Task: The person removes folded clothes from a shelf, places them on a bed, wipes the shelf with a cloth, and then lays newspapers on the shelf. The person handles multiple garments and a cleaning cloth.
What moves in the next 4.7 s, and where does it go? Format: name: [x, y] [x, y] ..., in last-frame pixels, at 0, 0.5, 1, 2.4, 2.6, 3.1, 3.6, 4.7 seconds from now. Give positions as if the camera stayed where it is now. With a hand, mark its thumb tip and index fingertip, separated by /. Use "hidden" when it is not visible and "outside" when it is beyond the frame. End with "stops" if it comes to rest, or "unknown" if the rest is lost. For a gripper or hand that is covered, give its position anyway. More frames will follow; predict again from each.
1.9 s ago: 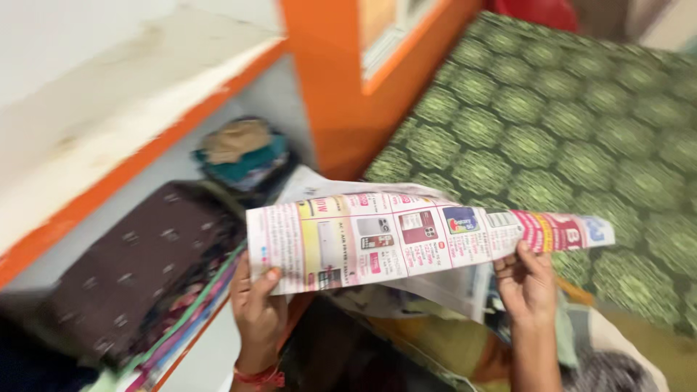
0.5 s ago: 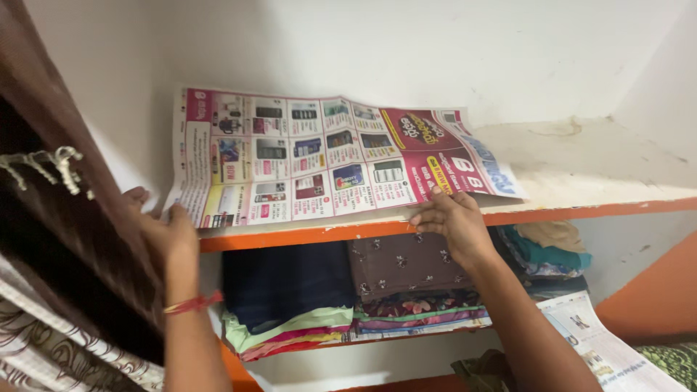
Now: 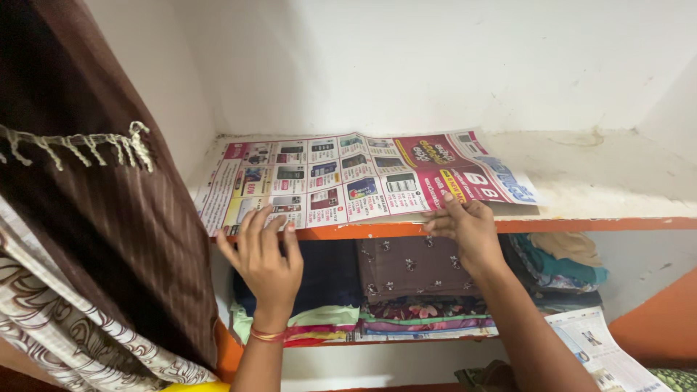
newspaper sheet with pink phone ads: [359, 177] [358, 177] [364, 180] [371, 182] [376, 182] [371, 186] [373, 186] [459, 174]
left hand: [289, 224]/[284, 220] [285, 224]/[272, 220] [333, 234]/[315, 224] [341, 212]/[318, 208] [372, 188]/[356, 180] [325, 183]/[305, 191] [327, 180]/[307, 183] [426, 243]/[424, 246]
right hand: [449, 192]/[441, 208] [437, 197]/[437, 223] [434, 218]/[443, 238] [441, 228]/[459, 213] [441, 229]/[459, 214] [449, 223]/[460, 209] [492, 222]/[502, 208] [519, 258]/[542, 245]

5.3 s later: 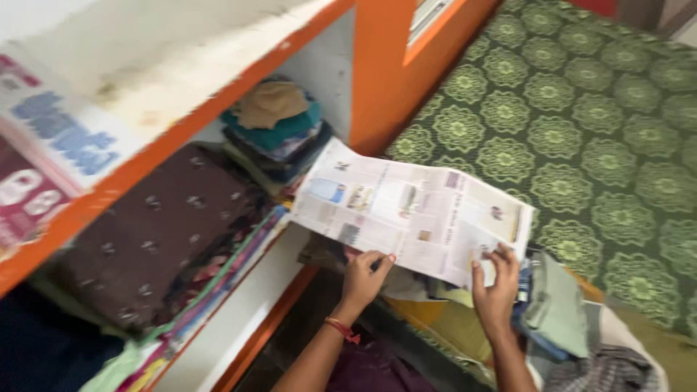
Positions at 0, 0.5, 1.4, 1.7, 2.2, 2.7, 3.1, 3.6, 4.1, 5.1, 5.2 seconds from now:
newspaper sheet with text columns: [412, 215] [424, 207] [432, 213] [400, 243] [275, 217] [84, 131] [100, 119] [121, 112] [107, 113] [80, 98] [82, 99]
left hand: [390, 256]/[384, 262] [389, 252]/[394, 264] [357, 222]/[356, 214] [347, 275]/[337, 255] [186, 366]/[145, 351] [48, 233]/outside [71, 237]/outside [90, 245]/outside [94, 242]/[17, 242] [100, 247]/[33, 248] [105, 247]/[42, 247]
right hand: [474, 264]/[483, 256] [460, 283]/[470, 258] [572, 242]/[565, 229] [567, 218]/[561, 209] [497, 148]/[495, 141] [319, 54]/[310, 52] [299, 67]/[289, 56] [314, 49]/[304, 32] [269, 73]/[269, 29] [171, 177]/[174, 140] [173, 177]/[175, 141]

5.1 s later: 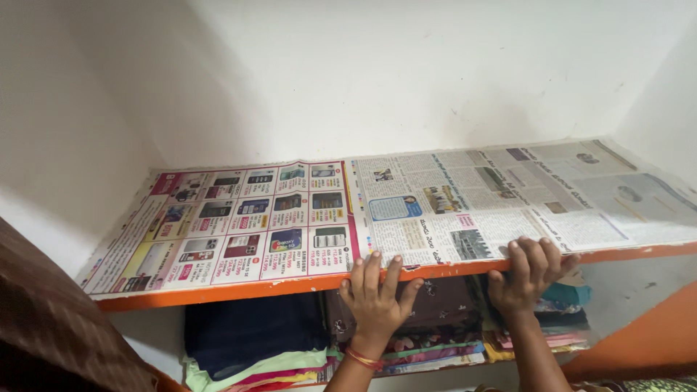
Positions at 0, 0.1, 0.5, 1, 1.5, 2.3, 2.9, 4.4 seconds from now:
newspaper sheet with text columns: [506, 204] [504, 203] [497, 199] [449, 184] stops
grey-brown checked cloth: hidden hidden hidden hidden hidden outside outside [599, 227]
left hand: [420, 283]/[397, 258] [421, 284]/[398, 260] [422, 289]/[397, 260] [420, 287]/[391, 259] outside outside outside [397, 281]/[369, 252]
right hand: [493, 272]/[510, 248] [495, 272]/[510, 249] [492, 270]/[507, 247] [512, 330]/[565, 300] outside outside outside [574, 292]/[591, 246]

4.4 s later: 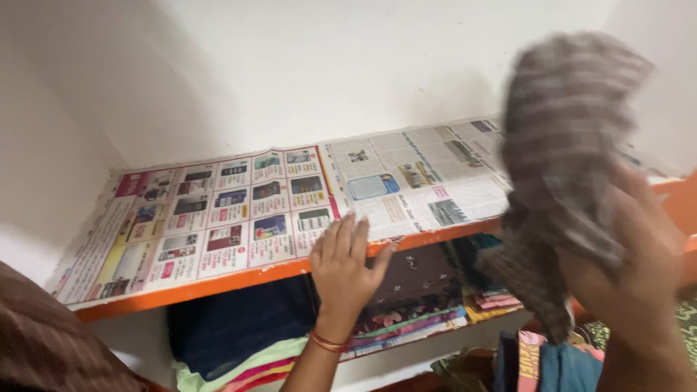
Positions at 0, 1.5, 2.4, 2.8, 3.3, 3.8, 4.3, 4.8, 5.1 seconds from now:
grey-brown checked cloth: [566, 163] [420, 190] [436, 69] [377, 167] [396, 167] [398, 163] [381, 145] [412, 187] [429, 173]
left hand: [392, 242]/[364, 218] [334, 217]/[294, 204] [344, 234]/[288, 206] [343, 233]/[286, 206] [337, 230]/[297, 201] [357, 257]/[341, 226] [336, 245]/[342, 225] stops
right hand: [549, 223]/[561, 180] [390, 207]/[380, 178] [465, 72]/[448, 59] [347, 201]/[331, 148] [348, 192]/[345, 171] [352, 187]/[356, 169] [385, 148]/[376, 119] [370, 205]/[359, 183] [385, 170]/[365, 142]

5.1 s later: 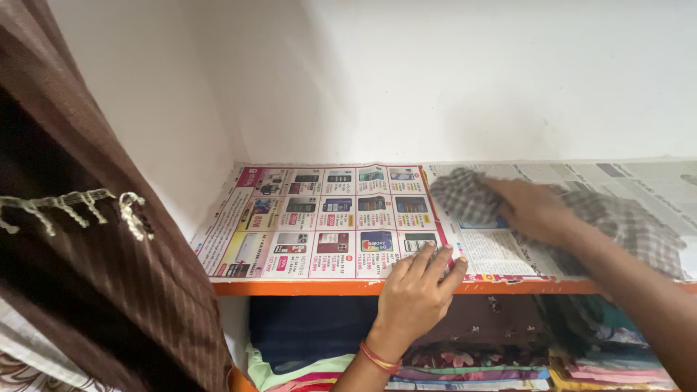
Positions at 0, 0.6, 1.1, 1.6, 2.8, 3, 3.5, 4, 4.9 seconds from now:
grey-brown checked cloth: [555, 218] [534, 200] [530, 236] [587, 179] [554, 228] [608, 227] [623, 227] [685, 218] [676, 188]
left hand: [451, 282]/[459, 260] [451, 287]/[459, 262] [446, 288]/[454, 263] [450, 290]/[458, 260] [445, 302]/[454, 272] [446, 300]/[455, 266] [589, 262]/[546, 223] [588, 263]/[539, 227] [583, 260]/[549, 231]
right hand: [501, 206]/[482, 174] [482, 192]/[466, 170] [477, 241]/[454, 220] [548, 158]/[536, 136] [503, 239]/[486, 218] [557, 227]/[544, 207] [561, 227]/[549, 206] [633, 217]/[621, 195] [635, 185]/[613, 176]

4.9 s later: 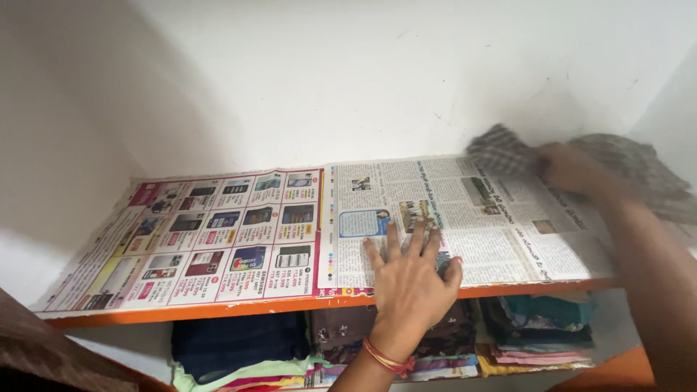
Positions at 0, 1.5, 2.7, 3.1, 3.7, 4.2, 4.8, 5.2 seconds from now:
grey-brown checked cloth: [583, 169] [688, 206] [371, 213] [312, 155] [274, 189] [268, 212] [259, 205] [143, 236]
left hand: [457, 261]/[434, 230] [458, 267]/[435, 236] [256, 265]/[249, 236] [269, 285]/[262, 240] [269, 283]/[253, 238] [263, 278]/[247, 249] [129, 250]/[119, 237] [134, 264]/[139, 266]
right hand: [544, 168]/[527, 159] outside/[677, 189] [382, 229]/[373, 208] [319, 147]/[318, 138] [277, 184]/[262, 176] [261, 225]/[258, 205] [254, 214]/[251, 198] [138, 245]/[131, 228]

